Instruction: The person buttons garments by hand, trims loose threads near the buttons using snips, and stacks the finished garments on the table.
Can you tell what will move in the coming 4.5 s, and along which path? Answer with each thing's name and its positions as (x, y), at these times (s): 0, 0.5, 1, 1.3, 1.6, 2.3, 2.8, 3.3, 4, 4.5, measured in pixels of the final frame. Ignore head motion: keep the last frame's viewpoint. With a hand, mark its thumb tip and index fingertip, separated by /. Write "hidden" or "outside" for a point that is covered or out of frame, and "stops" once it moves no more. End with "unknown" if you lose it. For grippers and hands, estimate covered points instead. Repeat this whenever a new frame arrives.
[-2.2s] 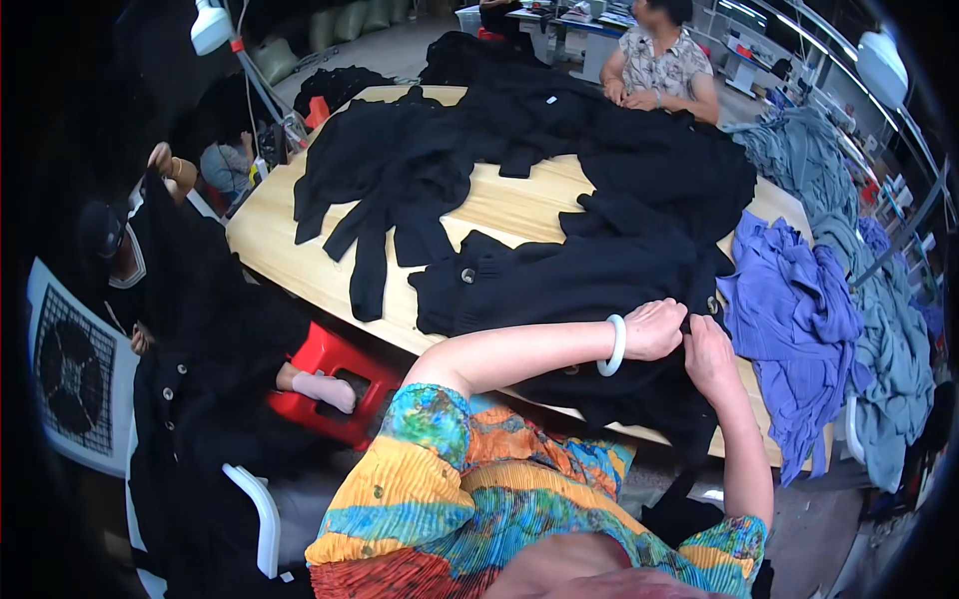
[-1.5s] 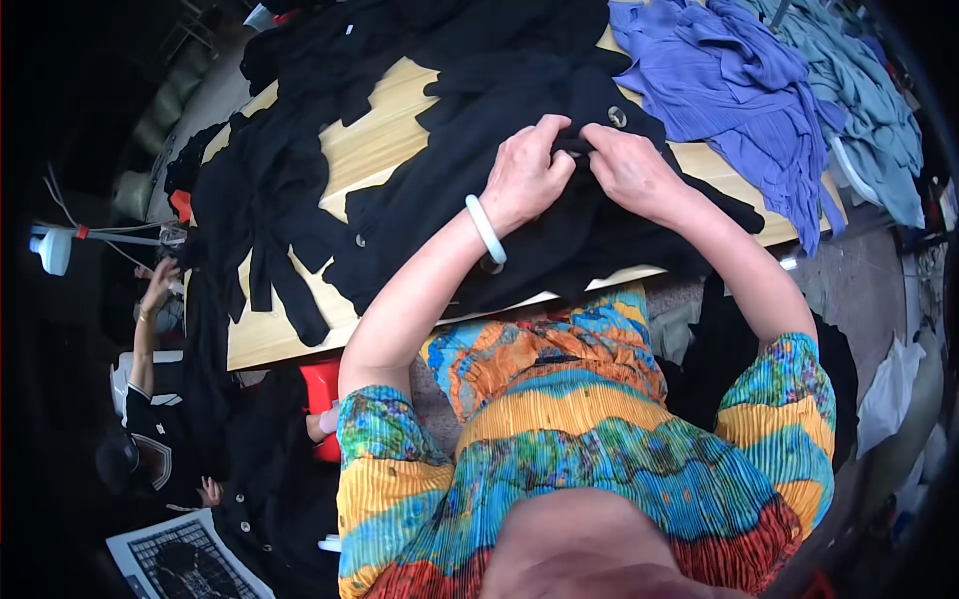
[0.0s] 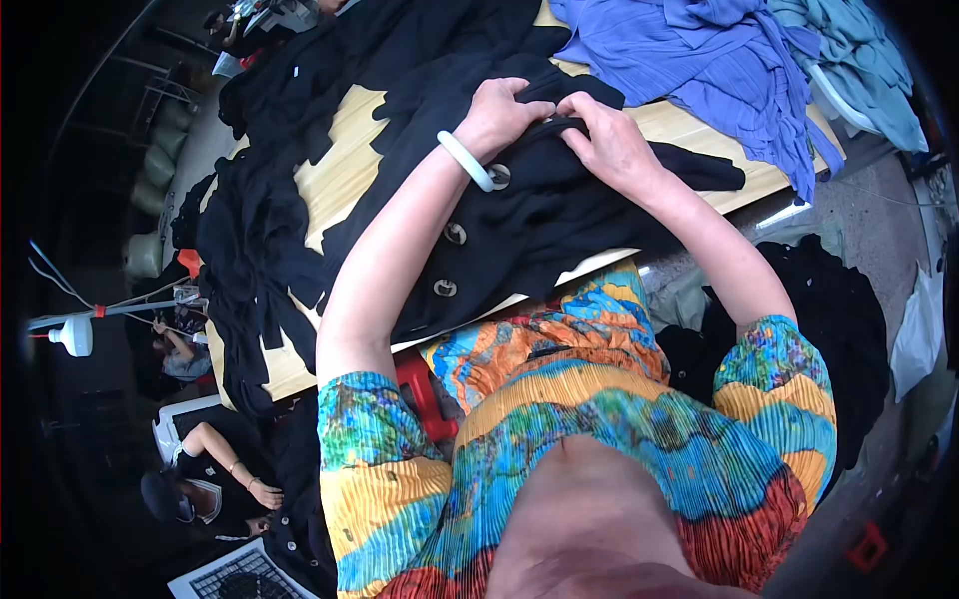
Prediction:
black buttoned cardigan: (502, 202) (497, 218) (499, 218) (501, 208) (508, 207) (697, 218) (896, 483) hidden hidden hidden
black buttoned cardigan: hidden hidden hidden hidden hidden (516, 181) (516, 181) (516, 181) (505, 181) (493, 197)
left hand: (546, 109)/(536, 100) (549, 125)/(545, 95) (542, 124)/(549, 102) (546, 124)/(552, 111) (556, 116)/(555, 96) (330, 147)/(359, 129) (365, 143)/(389, 129) (340, 271)/(346, 268) (400, 226)/(392, 233) (415, 239)/(409, 235)
right hand: (569, 131)/(570, 112) (568, 127)/(575, 119) (587, 124)/(585, 118) (576, 133)/(569, 124) (581, 114)/(576, 94) (918, 234)/(839, 92) (893, 434)/(892, 419) (857, 285)/(856, 279) (433, 267)/(428, 256) (434, 258)/(425, 251)

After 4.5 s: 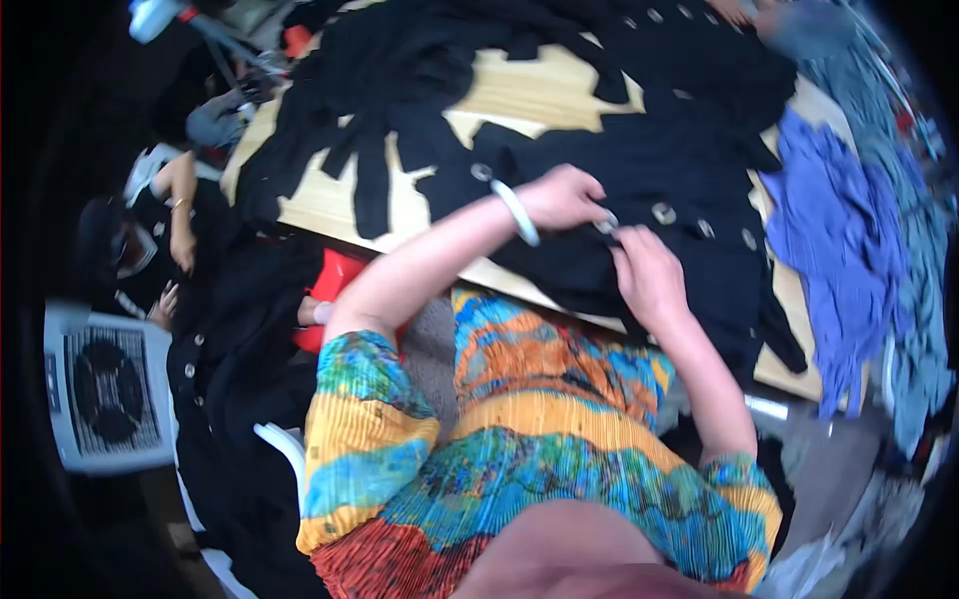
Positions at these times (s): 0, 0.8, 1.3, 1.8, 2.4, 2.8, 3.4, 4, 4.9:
black buttoned cardigan: (607, 217) (608, 198) (614, 196) (596, 225) (619, 228) (608, 217) (610, 233) (615, 232) (626, 198)
left hand: (604, 217)/(595, 206) (602, 243)/(603, 218) (593, 232)/(602, 218) (581, 233)/(590, 217) (636, 236)/(650, 204) (596, 242)/(611, 198) (616, 224)/(595, 193) (642, 224)/(630, 201) (633, 240)/(638, 205)
right hand: (620, 250)/(620, 239) (614, 240)/(621, 227) (619, 243)/(621, 239) (608, 247)/(615, 233) (667, 273)/(663, 260) (684, 226)/(670, 205) (690, 259)/(700, 241) (655, 250)/(648, 234) (649, 241)/(656, 229)

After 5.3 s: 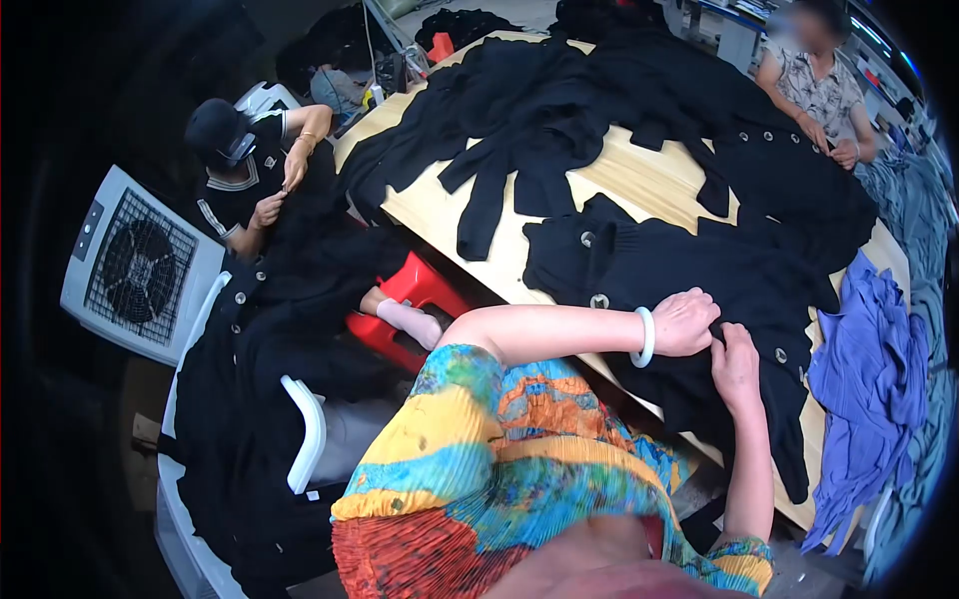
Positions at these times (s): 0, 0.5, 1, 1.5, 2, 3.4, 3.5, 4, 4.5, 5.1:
black buttoned cardigan: (697, 292) (689, 345) (715, 352) (717, 356) (717, 354) (718, 372) (717, 372) (723, 385) (718, 370) (720, 368)
left hand: (701, 332)/(705, 320) (705, 320)/(718, 308) (718, 315)/(728, 290) (747, 337)/(737, 322) (751, 339)/(742, 327) (750, 348)/(762, 341) (749, 346)/(762, 341) (786, 387)/(804, 377) (716, 598)/outside (757, 592)/outside
right hand: (719, 340)/(722, 336) (722, 339)/(721, 326) (750, 360)/(756, 349) (758, 366)/(759, 355) (755, 365)/(761, 354) (764, 368)/(763, 356) (764, 369)/(763, 357) (764, 381)/(774, 372) (758, 390)/(774, 376) (758, 391)/(771, 380)

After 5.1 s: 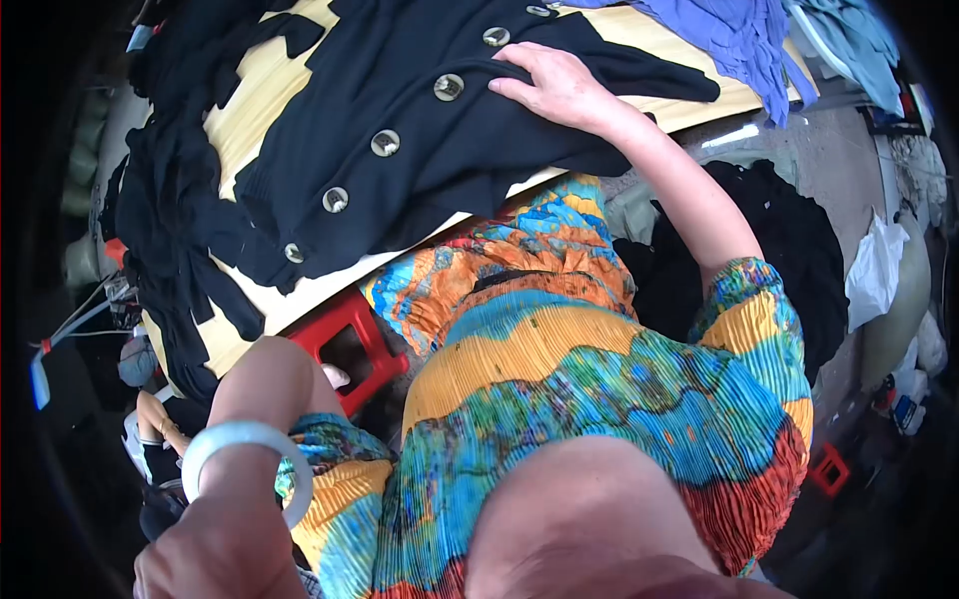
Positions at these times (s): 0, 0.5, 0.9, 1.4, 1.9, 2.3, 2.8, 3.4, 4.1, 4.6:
black buttoned cardigan: (432, 127) (425, 130) (418, 127) (419, 126) (421, 127) (423, 127) (445, 113) (447, 112) (463, 112) (458, 107)
right hand: (495, 86)/(499, 59) (495, 84)/(498, 59) (511, 83)/(513, 57) (517, 86)/(520, 63) unknown

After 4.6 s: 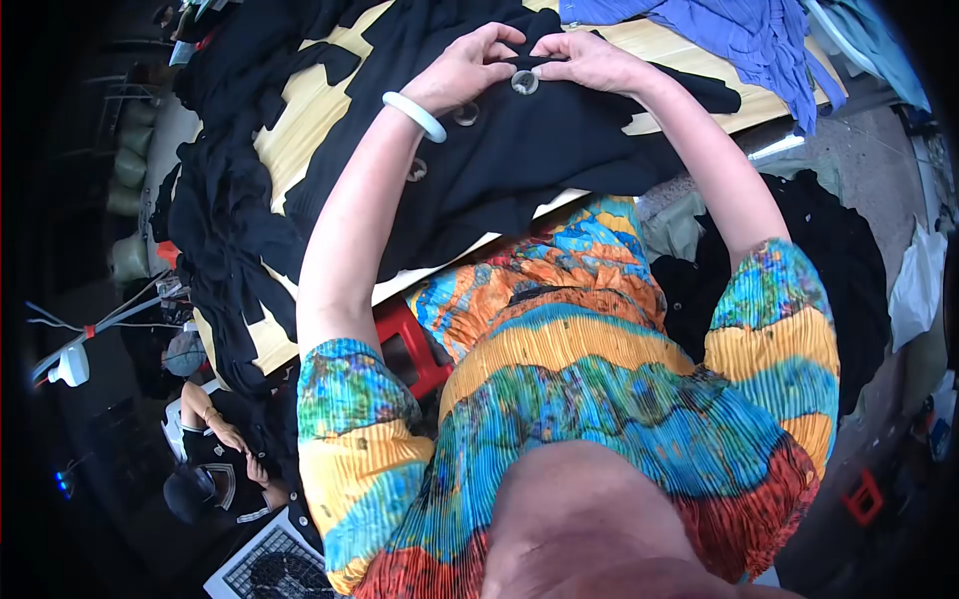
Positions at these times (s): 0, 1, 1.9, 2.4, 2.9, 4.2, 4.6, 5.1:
black buttoned cardigan: (479, 135) (490, 131) (494, 141) (512, 149) (544, 131) (513, 149) (516, 154) (507, 139)
thread snips: hidden hidden hidden hidden hidden hidden (774, 103) (592, 79)
left hand: (512, 71)/(524, 44) (511, 81)/(515, 72) (513, 77)/(514, 66) (545, 94)/(533, 81) (548, 85)/(544, 85) (543, 105)/(534, 89) (544, 87)/(532, 83) (517, 74)/(508, 76)
right hand: (535, 71)/(533, 68) (547, 79)/(541, 72) (547, 64)/(545, 67) (553, 59)/(551, 66) (702, 75)/(694, 81) (822, 96)/(820, 97) (780, 103)/(769, 90) (614, 92)/(594, 88)

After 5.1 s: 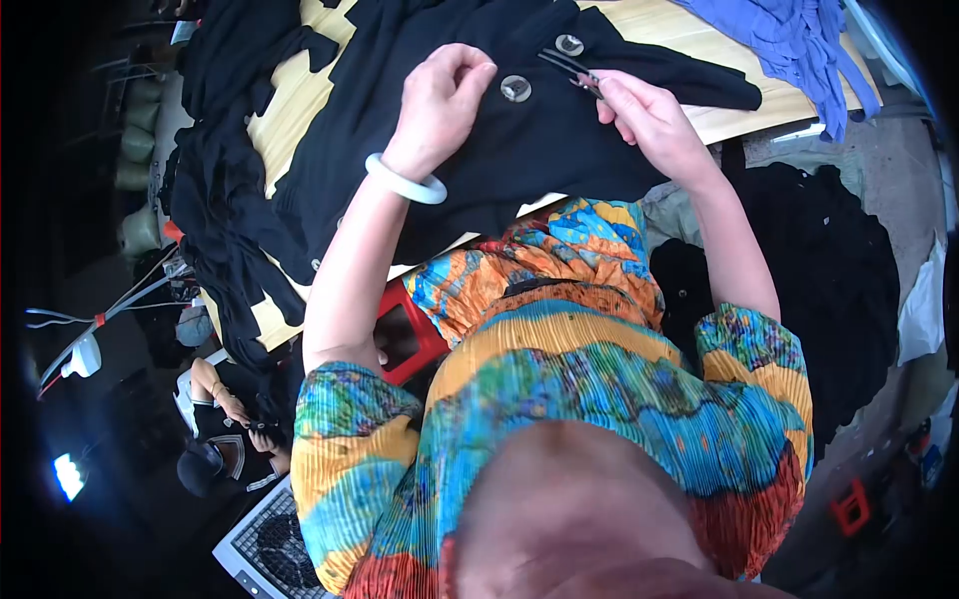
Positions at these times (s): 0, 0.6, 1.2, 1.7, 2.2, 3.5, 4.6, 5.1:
thread snips: (578, 72) (568, 100) (566, 96) (559, 97) (557, 96) (598, 106) (565, 87) (567, 96)
left hand: (490, 68)/(481, 69) (500, 87)/(503, 66) (500, 81)/(504, 65) (501, 82)/(504, 65) (499, 84)/(506, 68) (525, 83)/(514, 71) (519, 69)/(511, 67) (477, 30)/(472, 31)
right hand: (603, 90)/(582, 82) (582, 117)/(578, 95) (578, 110)/(576, 92) (568, 108)/(567, 93) (565, 108)/(561, 93) (604, 121)/(600, 99) (572, 100)/(569, 84) (576, 101)/(568, 90)

